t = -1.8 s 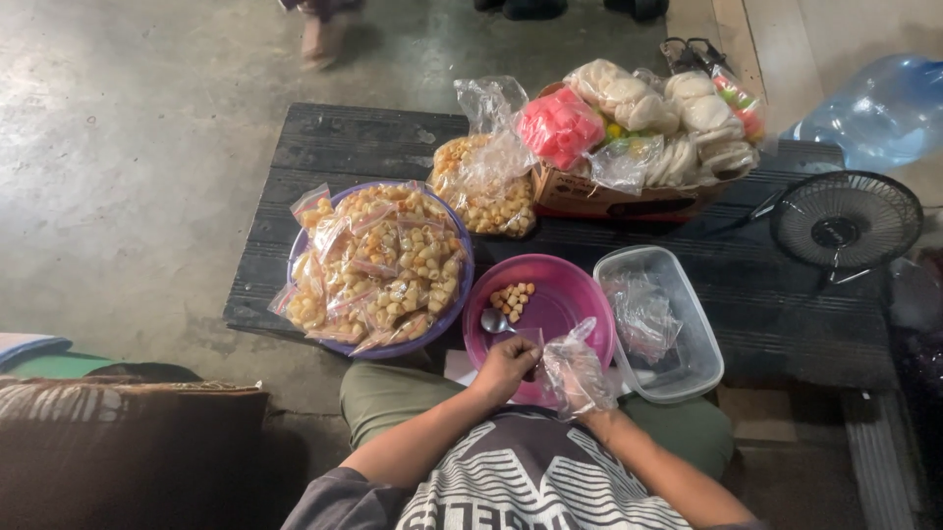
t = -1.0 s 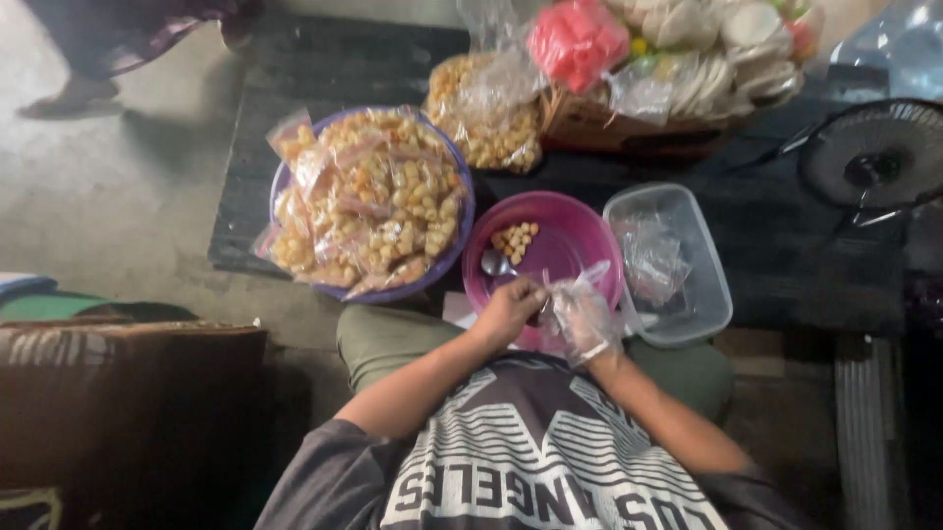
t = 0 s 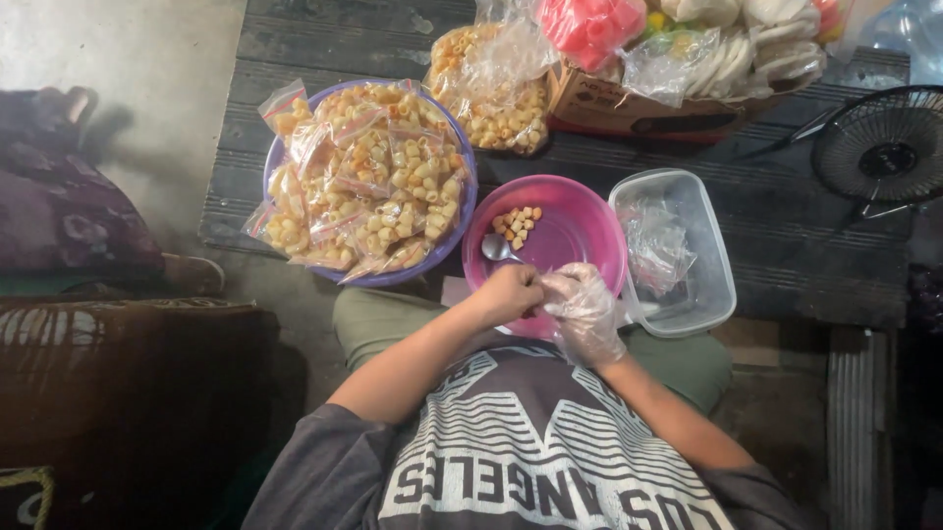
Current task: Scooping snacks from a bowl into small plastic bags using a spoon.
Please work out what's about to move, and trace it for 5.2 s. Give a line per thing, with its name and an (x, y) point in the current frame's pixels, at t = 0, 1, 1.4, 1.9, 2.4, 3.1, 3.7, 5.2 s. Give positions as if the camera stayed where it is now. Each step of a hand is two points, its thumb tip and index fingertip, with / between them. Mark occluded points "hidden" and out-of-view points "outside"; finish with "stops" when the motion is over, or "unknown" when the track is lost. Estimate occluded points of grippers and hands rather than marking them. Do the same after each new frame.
metal spoon: (502, 250) (502, 250) (502, 250) (502, 250) (502, 250) (534, 261) (557, 249) (562, 241)
small clear zip bag: (542, 291) hidden hidden (543, 292) (514, 279) (518, 285) (525, 287) (521, 274)
left hand: (541, 293)/(539, 302) (539, 312)/(558, 268) (538, 312)/(555, 281) (536, 316)/(546, 279) (536, 294)/(517, 262) (536, 300)/(520, 265) (537, 304)/(526, 269) (542, 293)/(523, 255)
right hand: (537, 306)/(544, 279) (548, 299)/(547, 295) (530, 303)/(539, 294) (537, 327)/(538, 310) (542, 260)/(550, 267) (563, 283)/(562, 264) (580, 281)/(575, 265) (620, 242)/(607, 243)

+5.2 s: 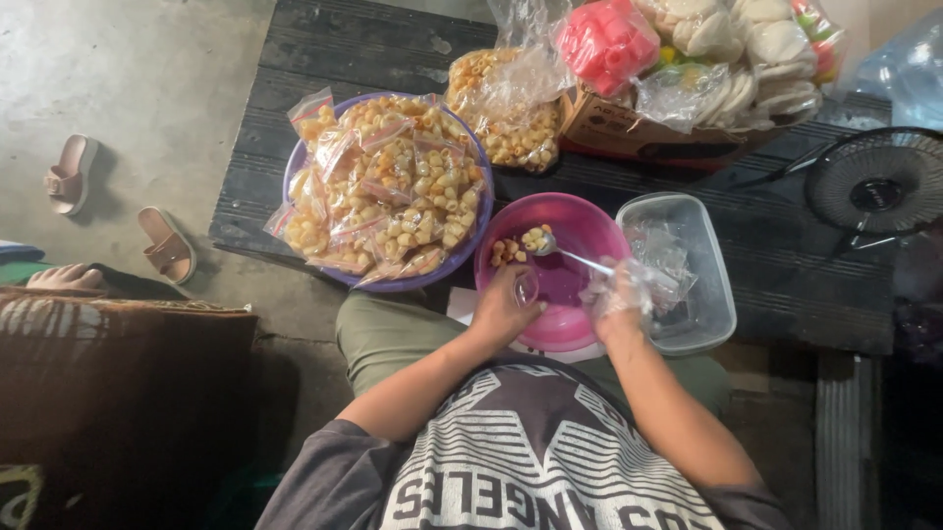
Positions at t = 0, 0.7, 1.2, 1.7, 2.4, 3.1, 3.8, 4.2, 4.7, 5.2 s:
metal spoon: (572, 256) (582, 282) (587, 259) (573, 252) (543, 266) (588, 247) (591, 267) (561, 293) (550, 259) (550, 255)
small clear zip bag: (526, 289) (541, 279) (522, 282) (515, 301) (521, 305) (526, 289) (528, 281) (504, 271) (509, 284) (509, 283)
left hand: (546, 307)/(529, 270) (549, 294)/(535, 252) (540, 294)/(523, 256) (532, 311)/(522, 274) (535, 316)/(528, 276) (544, 304)/(526, 265) (542, 293)/(529, 255) (525, 277)/(506, 244) (527, 290)/(511, 260) (528, 292)/(511, 258)
right hand: (622, 262)/(609, 263) (638, 273)/(622, 281) (618, 267)/(619, 265) (602, 268)/(602, 254) (584, 265)/(571, 264) (669, 254)/(637, 252) (636, 273)/(631, 271) (590, 252)/(583, 271) (581, 256)/(574, 260) (591, 259)/(578, 257)

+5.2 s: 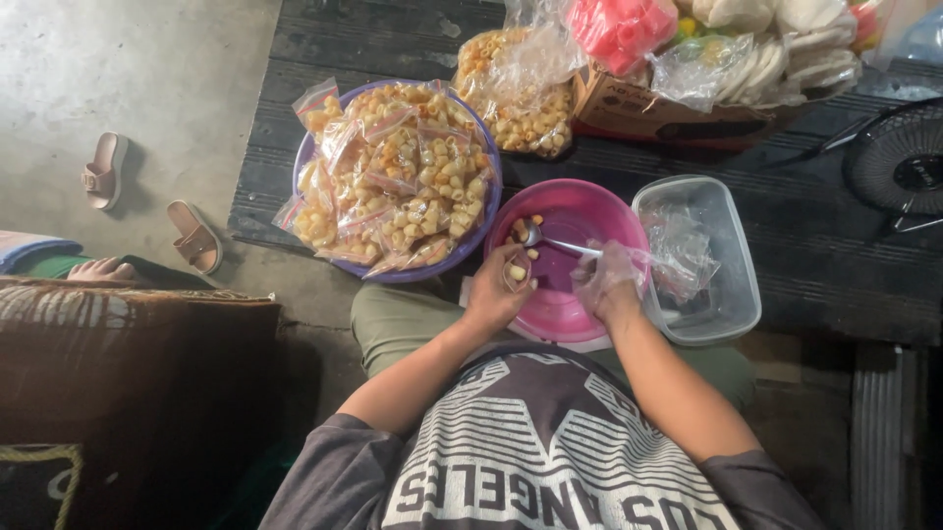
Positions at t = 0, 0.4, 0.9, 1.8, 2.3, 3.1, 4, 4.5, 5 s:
metal spoon: (560, 243) (591, 238) (577, 269) (605, 243) (558, 265) (554, 266) (569, 247) (557, 255) (552, 256)
small clear zip bag: (517, 272) (520, 269) (543, 267) (522, 269) (505, 268) stops
left hand: (537, 282)/(520, 246) (538, 280)/(519, 243) (556, 282)/(542, 237) (546, 278)/(526, 241) (527, 275)/(507, 240) stops
right hand: (605, 247)/(591, 244) (660, 238)/(638, 235) (619, 266)/(615, 282) (623, 253)/(620, 242) (566, 274)/(560, 257) (606, 258)/(582, 251) (617, 240)/(600, 240) (597, 243)/(582, 245) (594, 256)/(585, 254)

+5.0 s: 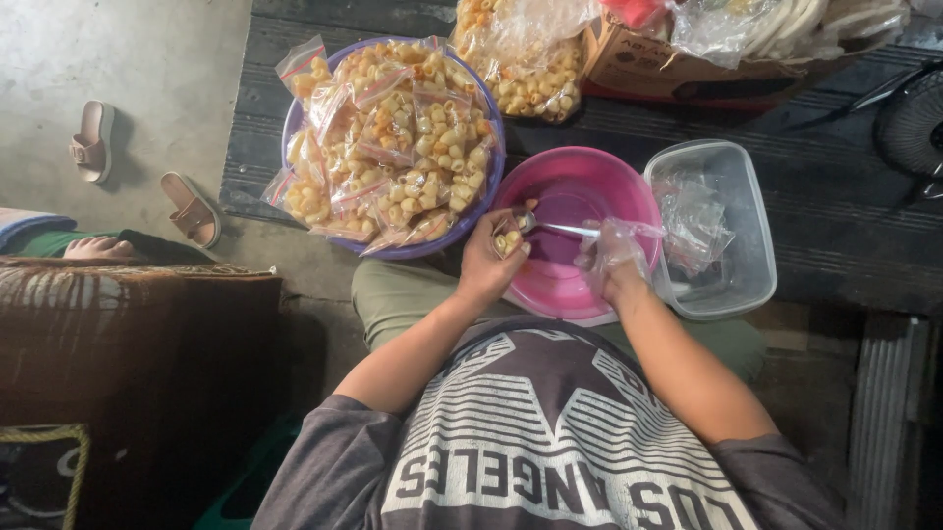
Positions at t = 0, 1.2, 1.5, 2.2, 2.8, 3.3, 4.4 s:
metal spoon: (557, 227) (564, 214) (600, 214) (592, 205) (559, 220) (576, 221) (558, 229)
right hand: (601, 227)/(592, 225) (619, 221)/(601, 217) (689, 213)/(659, 209) (615, 223)/(604, 209) (606, 223)/(594, 219) (643, 212)/(621, 219) (608, 220)/(591, 225)

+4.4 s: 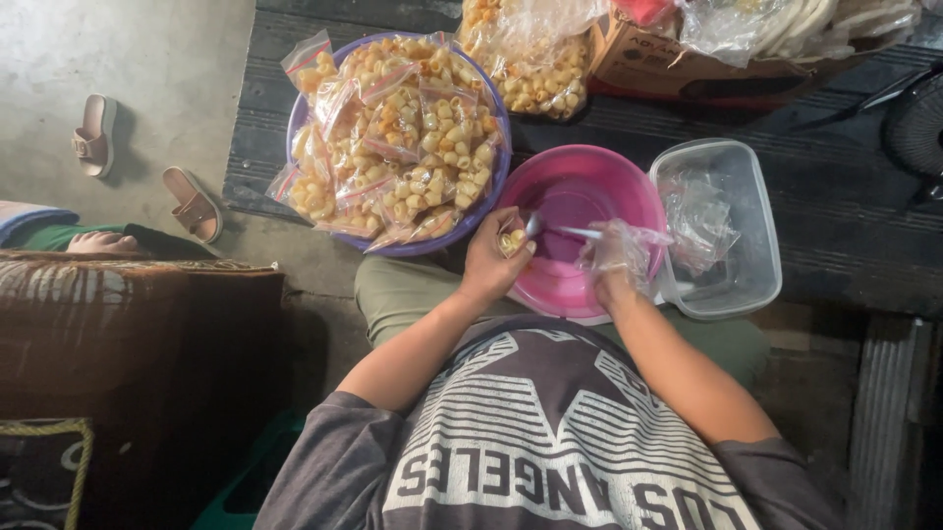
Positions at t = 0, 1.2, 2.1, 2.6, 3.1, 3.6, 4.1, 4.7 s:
metal spoon: (561, 228) (580, 235) (601, 218) (561, 263) (591, 262) (605, 208) (564, 230) (587, 205)
small clear zip bag: (511, 238) (553, 239) (531, 235) (504, 232) (506, 235) (508, 235) (510, 234) (517, 231)
left hand: (534, 248)/(516, 209) (572, 248)/(560, 204) (553, 248)/(537, 209) (532, 237)/(511, 203) (532, 239)/(513, 205) (535, 241)/(516, 207) (538, 240)/(519, 207) (543, 243)/(521, 206)
right hand: (611, 221)/(594, 225) (667, 228)/(648, 218) (677, 226)/(668, 213) (607, 228)/(609, 221) (611, 213)/(613, 242) (636, 234)/(649, 229) (599, 225)/(587, 223) (649, 216)/(625, 214)

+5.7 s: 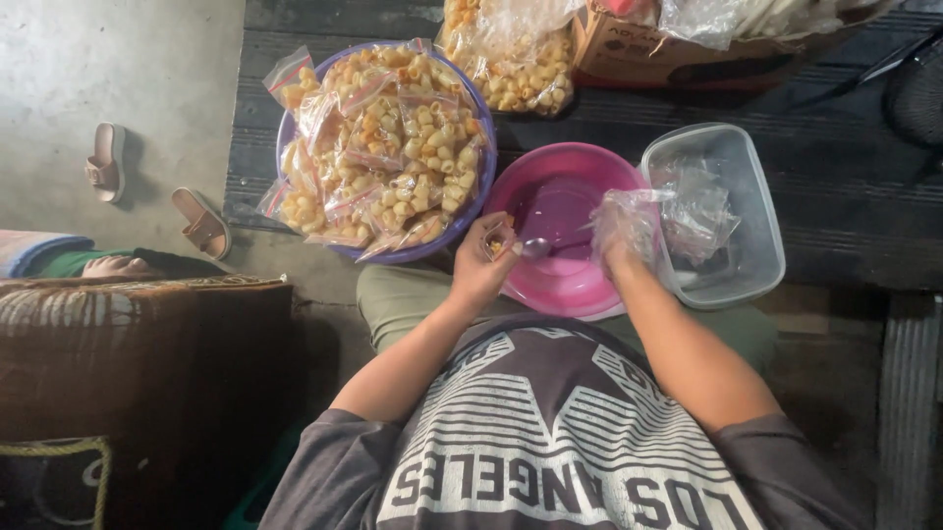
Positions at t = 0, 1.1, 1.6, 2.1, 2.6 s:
metal spoon: (566, 237) (560, 209) (587, 202) (571, 240) (724, 209)
small clear zip bag: (495, 241) (498, 242) (514, 240) (543, 238) (522, 246)
left hand: (519, 247)/(500, 213) (523, 250)/(503, 214) (536, 251)/(515, 213) (559, 249)/(543, 204) (538, 235)/(532, 210)
right hand: (602, 202)/(592, 216) (608, 207)/(603, 206) (662, 199)/(641, 198) (694, 212)/(693, 211) (773, 231)/(774, 241)

